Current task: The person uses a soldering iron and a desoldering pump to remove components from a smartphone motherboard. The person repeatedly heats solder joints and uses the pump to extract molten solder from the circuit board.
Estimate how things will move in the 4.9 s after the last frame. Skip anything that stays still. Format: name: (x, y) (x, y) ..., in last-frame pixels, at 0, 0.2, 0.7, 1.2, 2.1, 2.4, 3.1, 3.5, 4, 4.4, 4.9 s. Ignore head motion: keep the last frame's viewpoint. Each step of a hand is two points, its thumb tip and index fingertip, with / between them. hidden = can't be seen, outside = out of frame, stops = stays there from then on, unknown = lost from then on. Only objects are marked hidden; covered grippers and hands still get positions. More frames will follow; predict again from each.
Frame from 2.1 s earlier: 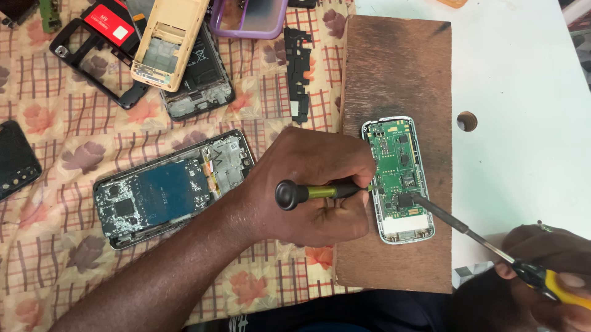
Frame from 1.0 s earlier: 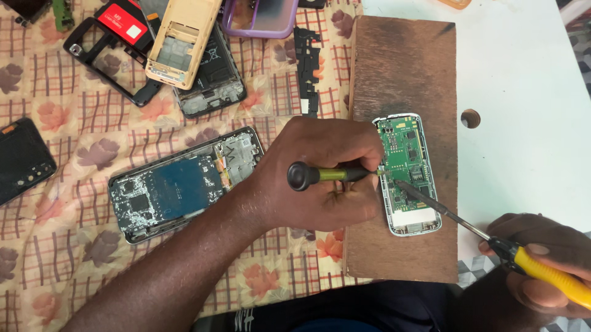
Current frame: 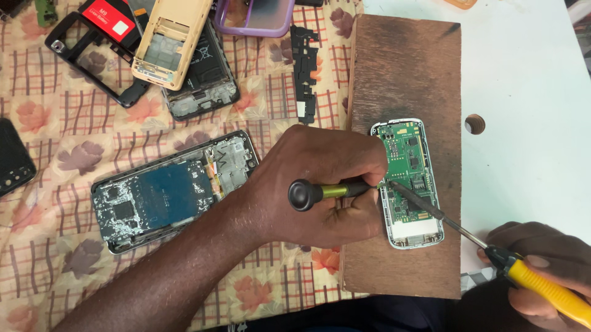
yellow-handled soldering iron: (498, 256) (499, 257) (499, 258) (496, 249) (498, 249) (498, 250) (515, 252) (520, 246) (512, 247) (500, 254) (504, 262)
right hand: (496, 284)/(517, 289) (499, 304)/(524, 302) (526, 261)/(515, 252) (528, 246)/(499, 242) (513, 268)/(528, 244) (523, 267)/(527, 239) (537, 254)/(523, 234) (536, 249)/(508, 246) (533, 246)/(506, 249) (528, 251)/(504, 251) (526, 259)/(502, 258)

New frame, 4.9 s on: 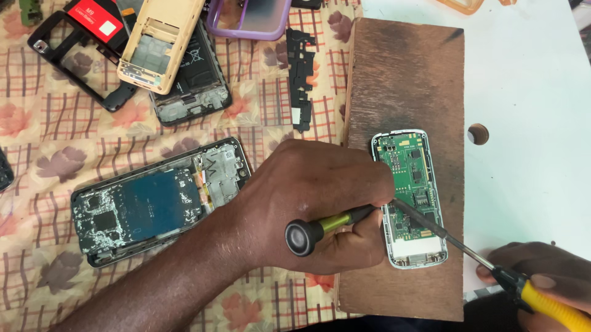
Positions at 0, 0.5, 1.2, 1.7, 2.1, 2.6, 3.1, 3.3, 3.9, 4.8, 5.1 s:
left hand: (377, 219)/(358, 214) (375, 224)/(351, 213) (381, 222)/(363, 209) (384, 230)/(365, 214) (375, 223)/(355, 214) (370, 216)/(359, 211) (372, 216)/(360, 209) (374, 218)/(358, 212) (376, 224)/(351, 209) (366, 220)/(351, 214) (375, 218)/(357, 214)
right hand: (527, 274)/(503, 272) (523, 273)/(509, 266) (508, 271)/(497, 264) (515, 261)/(498, 263) (505, 272)/(496, 265) (521, 276)/(499, 276) (520, 293)/(521, 269) (517, 264)/(495, 263) (509, 300)/(516, 269) (514, 252)/(493, 258) (525, 254)/(501, 259)

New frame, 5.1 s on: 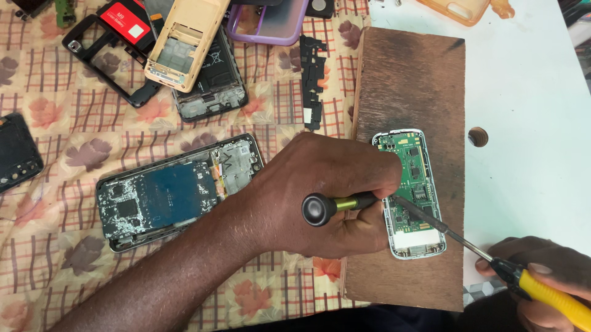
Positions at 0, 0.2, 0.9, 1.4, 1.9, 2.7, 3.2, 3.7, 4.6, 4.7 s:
yellow-handled soldering iron: (504, 269) (505, 268) (503, 269) (502, 265) (499, 264) (491, 262) (485, 266) (494, 267) stops
right hand: (526, 257)/(502, 262) (517, 259)/(499, 259) (502, 263)/(495, 262) (521, 254)/(500, 259) (524, 255)/(495, 264) (511, 251)/(492, 257) (512, 255)/(486, 265) (517, 258)/(493, 263) (505, 306)/(502, 265) (501, 307)/(493, 275)

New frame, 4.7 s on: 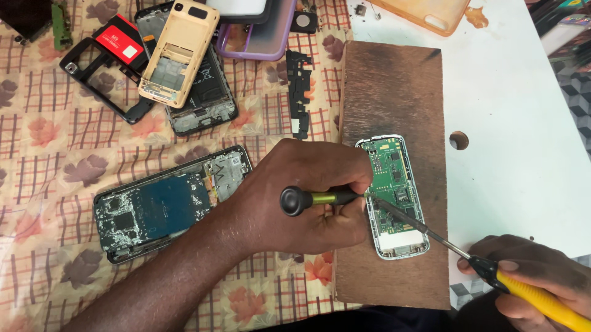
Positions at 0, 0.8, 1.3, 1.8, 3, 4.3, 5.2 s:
left hand: (360, 208)/(342, 198) (362, 208)/(345, 196) (360, 203)/(342, 193) (359, 198)/(343, 184) (361, 201)/(340, 191) (359, 201)/(341, 191) (357, 217)/(359, 200)
right hand: (494, 304)/(484, 272) (492, 299)/(490, 269) (497, 270)/(480, 268) (494, 254)/(475, 267) (483, 284)/(481, 260) (498, 299)/(489, 256) (493, 291)/(493, 252)

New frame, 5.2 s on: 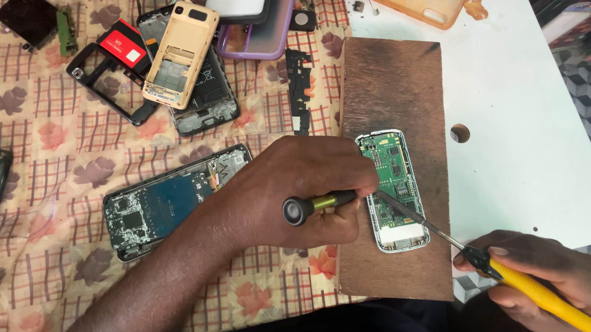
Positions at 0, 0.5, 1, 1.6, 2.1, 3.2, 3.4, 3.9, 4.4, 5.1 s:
yellow-handled soldering iron: (477, 257) (483, 253) (493, 255) (488, 252) (480, 247) (484, 250) (489, 252) (484, 255) stops
left hand: (353, 214)/(353, 198) (353, 214)/(353, 191) (352, 215)/(355, 194) (354, 213)/(349, 191) (352, 215)/(348, 192) (348, 217)/(344, 192) (351, 220)/(348, 194) (348, 216)/(342, 198) (364, 229)/(350, 195) (369, 239)/(347, 200)
right hand: (495, 287)/(494, 247) (506, 283)/(497, 243) (513, 282)/(505, 250) (515, 284)/(509, 246) (508, 267)/(505, 245) (504, 271)/(504, 233) (522, 278)/(513, 238) (507, 288)/(488, 244) (505, 283)/(486, 258) (511, 269)/(489, 260)

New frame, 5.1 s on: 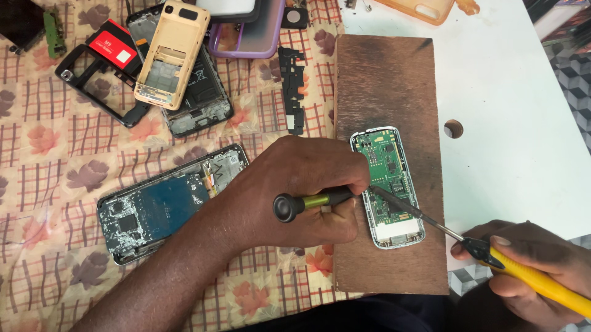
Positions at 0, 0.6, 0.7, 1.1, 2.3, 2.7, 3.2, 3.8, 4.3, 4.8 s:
left hand: (366, 236)/(344, 197) (359, 228)/(341, 195) (359, 229)/(343, 195) (356, 217)/(343, 192) (351, 221)/(337, 195) (345, 213)/(337, 194) (351, 215)/(341, 197) (357, 214)/(337, 195) (364, 216)/(336, 196) (350, 207)/(336, 193)
right hand: (505, 263)/(484, 255) (481, 242)/(473, 250) (486, 271)/(474, 256) (496, 247)/(482, 250) (487, 252)/(469, 251) (499, 251)/(481, 247) (492, 280)/(489, 241) (507, 265)/(480, 247) (500, 270)/(480, 244) (490, 274)/(478, 236)

